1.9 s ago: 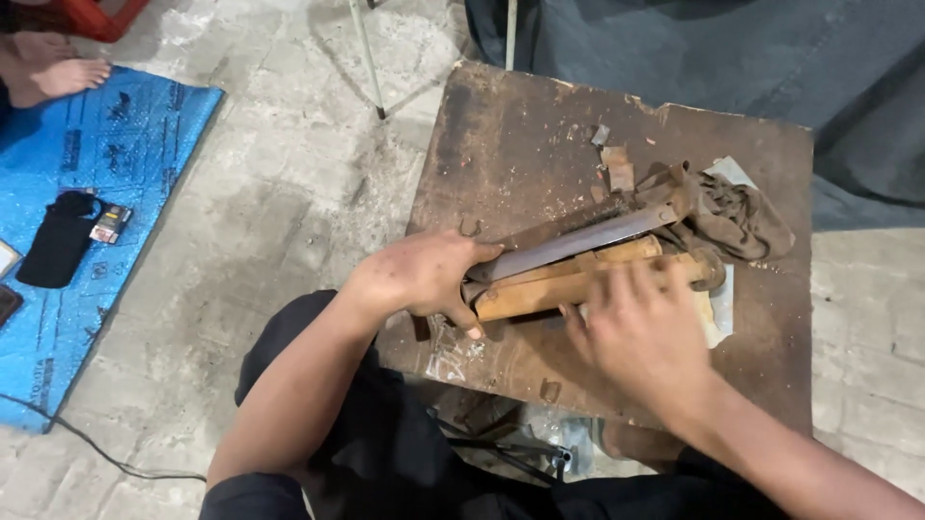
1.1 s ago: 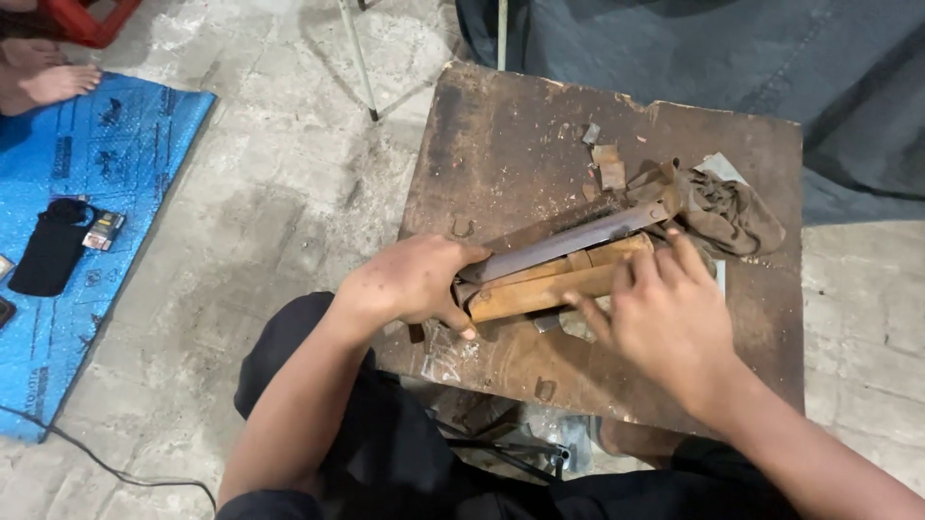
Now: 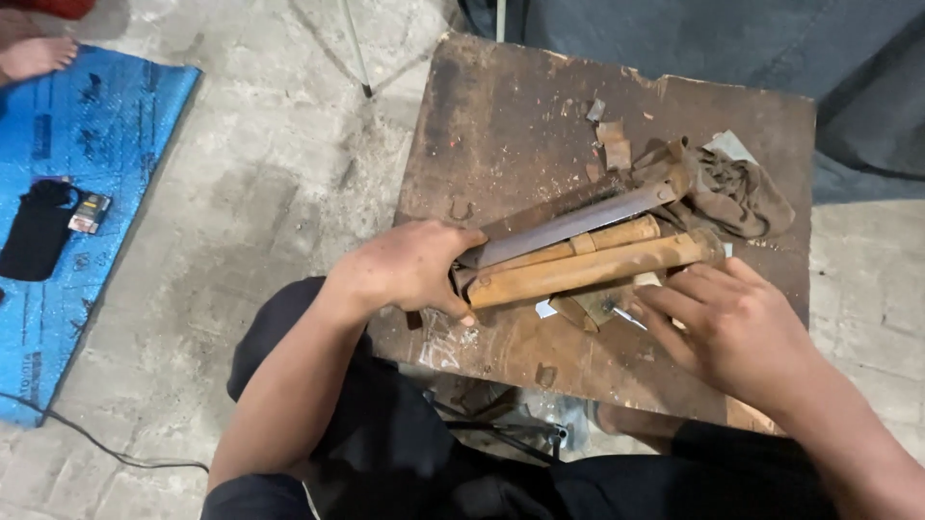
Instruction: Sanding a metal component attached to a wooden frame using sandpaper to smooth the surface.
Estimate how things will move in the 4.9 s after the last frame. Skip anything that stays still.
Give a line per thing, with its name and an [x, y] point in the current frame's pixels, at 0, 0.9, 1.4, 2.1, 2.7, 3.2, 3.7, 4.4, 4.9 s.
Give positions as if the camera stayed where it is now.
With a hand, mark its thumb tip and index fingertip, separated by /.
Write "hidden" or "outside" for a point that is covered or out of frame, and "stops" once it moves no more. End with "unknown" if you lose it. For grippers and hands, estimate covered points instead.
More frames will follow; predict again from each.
small brown piece of sandpaper: [581, 311] [561, 339] [537, 279] [477, 295] [484, 294] [481, 291] [483, 288] [485, 291] [491, 296]
left hand: [456, 327]/[466, 253] [583, 331]/[593, 304] [550, 270]/[554, 266] [466, 299]/[481, 283] [489, 306]/[490, 291] [484, 303]/[482, 290] [487, 306]/[484, 301] [490, 299]/[480, 290] [501, 313]/[495, 296]
right hand: [644, 304]/[646, 295] [595, 332]/[610, 329] [599, 304]/[600, 281] [643, 284]/[636, 263] stops

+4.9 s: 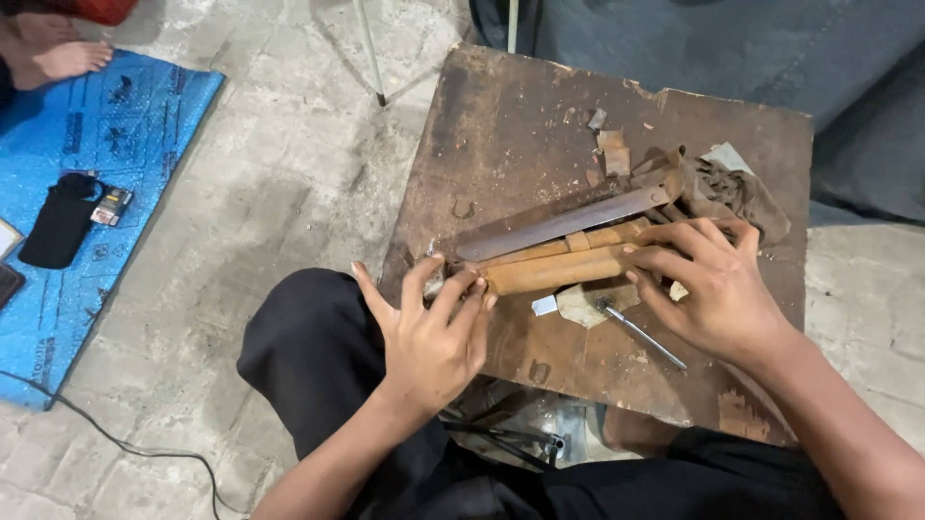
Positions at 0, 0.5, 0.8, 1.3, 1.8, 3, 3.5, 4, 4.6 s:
left hand: [489, 298]/[484, 282] [463, 278]/[462, 262] [485, 292]/[478, 273] [488, 289]/[483, 293] [481, 279]/[474, 280] [481, 275]/[475, 273] [476, 284]/[471, 266] [475, 280]/[468, 260] [483, 295]/[472, 278]

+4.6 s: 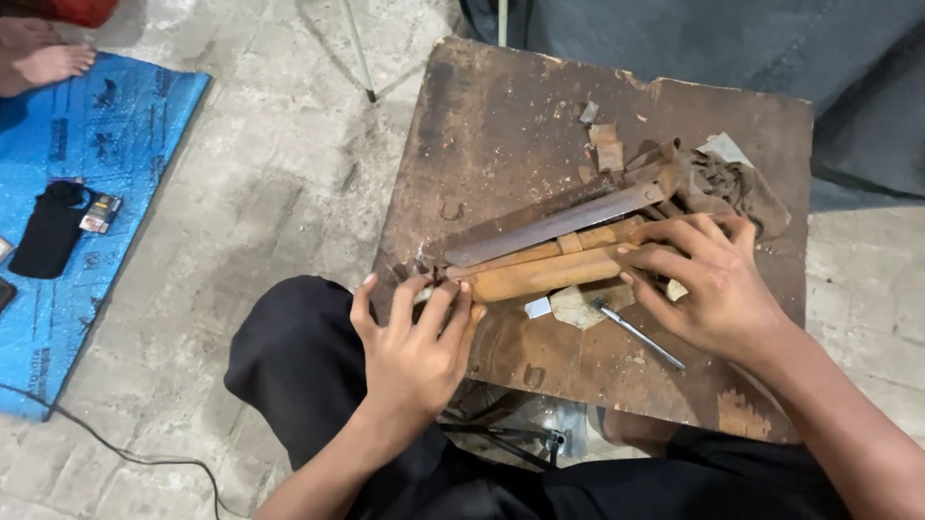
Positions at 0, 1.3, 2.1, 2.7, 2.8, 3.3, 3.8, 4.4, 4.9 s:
left hand: [473, 305]/[460, 288] [496, 333]/[455, 274] [468, 303]/[452, 265] [474, 318]/[458, 278] [473, 313]/[457, 275] [468, 319]/[455, 282] [467, 315]/[453, 274] [465, 309]/[453, 272] [462, 311]/[459, 278]

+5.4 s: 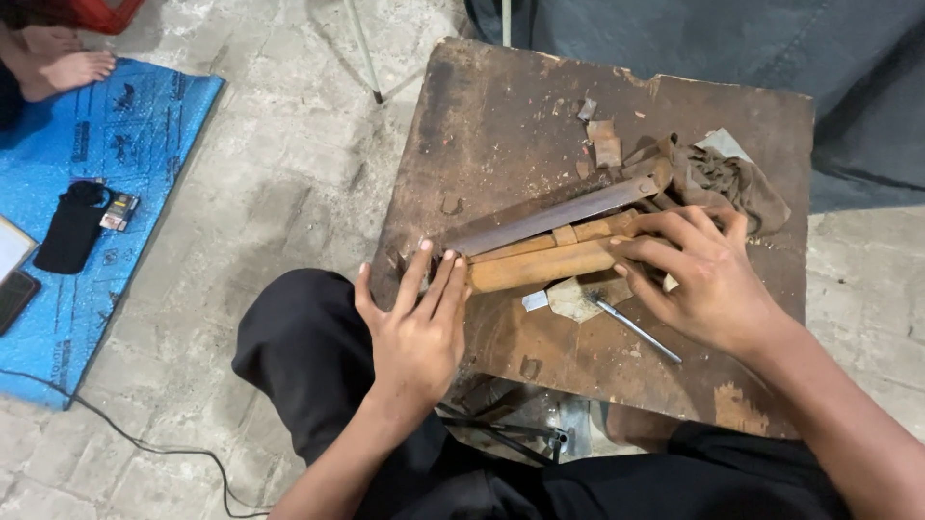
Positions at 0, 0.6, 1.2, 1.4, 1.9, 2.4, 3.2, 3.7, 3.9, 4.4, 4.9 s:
left hand: [463, 292]/[457, 256] [460, 318]/[467, 255] [461, 298]/[481, 239] [466, 318]/[480, 253] [466, 314]/[487, 246] [464, 296]/[487, 232] [455, 316]/[458, 261] [453, 301]/[457, 247] [461, 321]/[467, 268] [460, 311]/[461, 260] [453, 312]/[459, 255]

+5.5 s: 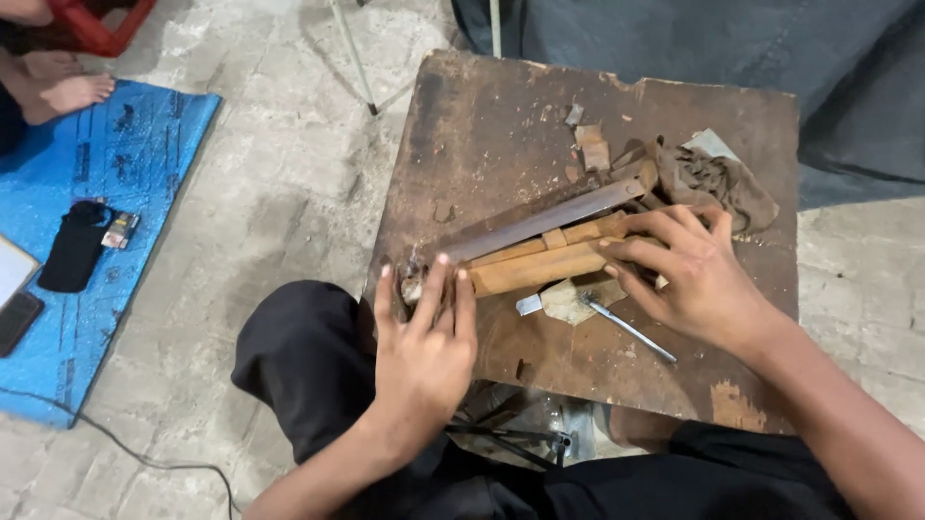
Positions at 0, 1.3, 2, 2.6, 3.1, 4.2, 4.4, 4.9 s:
left hand: [457, 322]/[458, 272] [456, 298]/[449, 272] [448, 290]/[448, 277] [449, 300]/[446, 290] [450, 327]/[445, 301] [445, 316]/[442, 268] [450, 328]/[444, 277] [447, 310]/[444, 264]

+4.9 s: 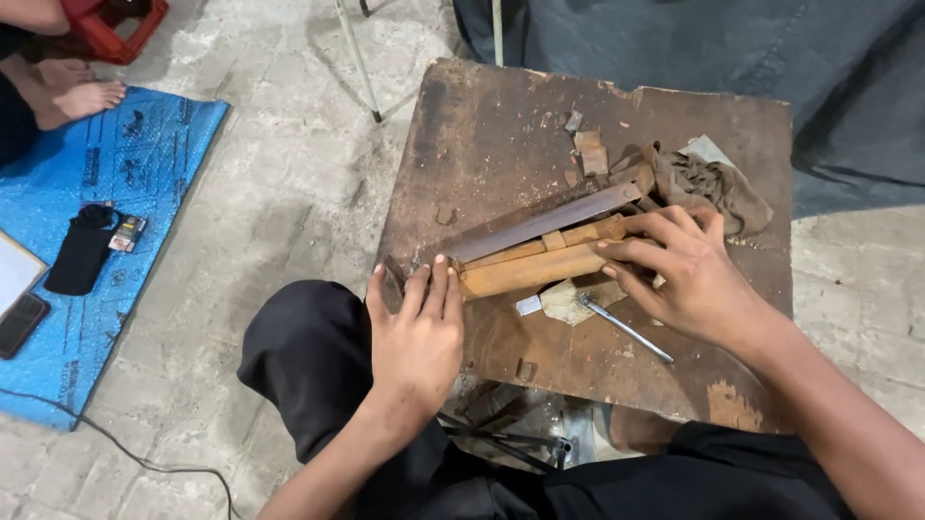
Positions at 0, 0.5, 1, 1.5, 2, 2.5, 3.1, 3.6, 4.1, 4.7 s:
left hand: [448, 311]/[445, 267] [463, 295]/[458, 275] [445, 310]/[440, 264] [443, 310]/[438, 262] [454, 321]/[442, 276] [450, 334]/[441, 286] [445, 295]/[442, 271] [434, 319]/[433, 267] [438, 308]/[441, 275] [458, 314]/[449, 277]

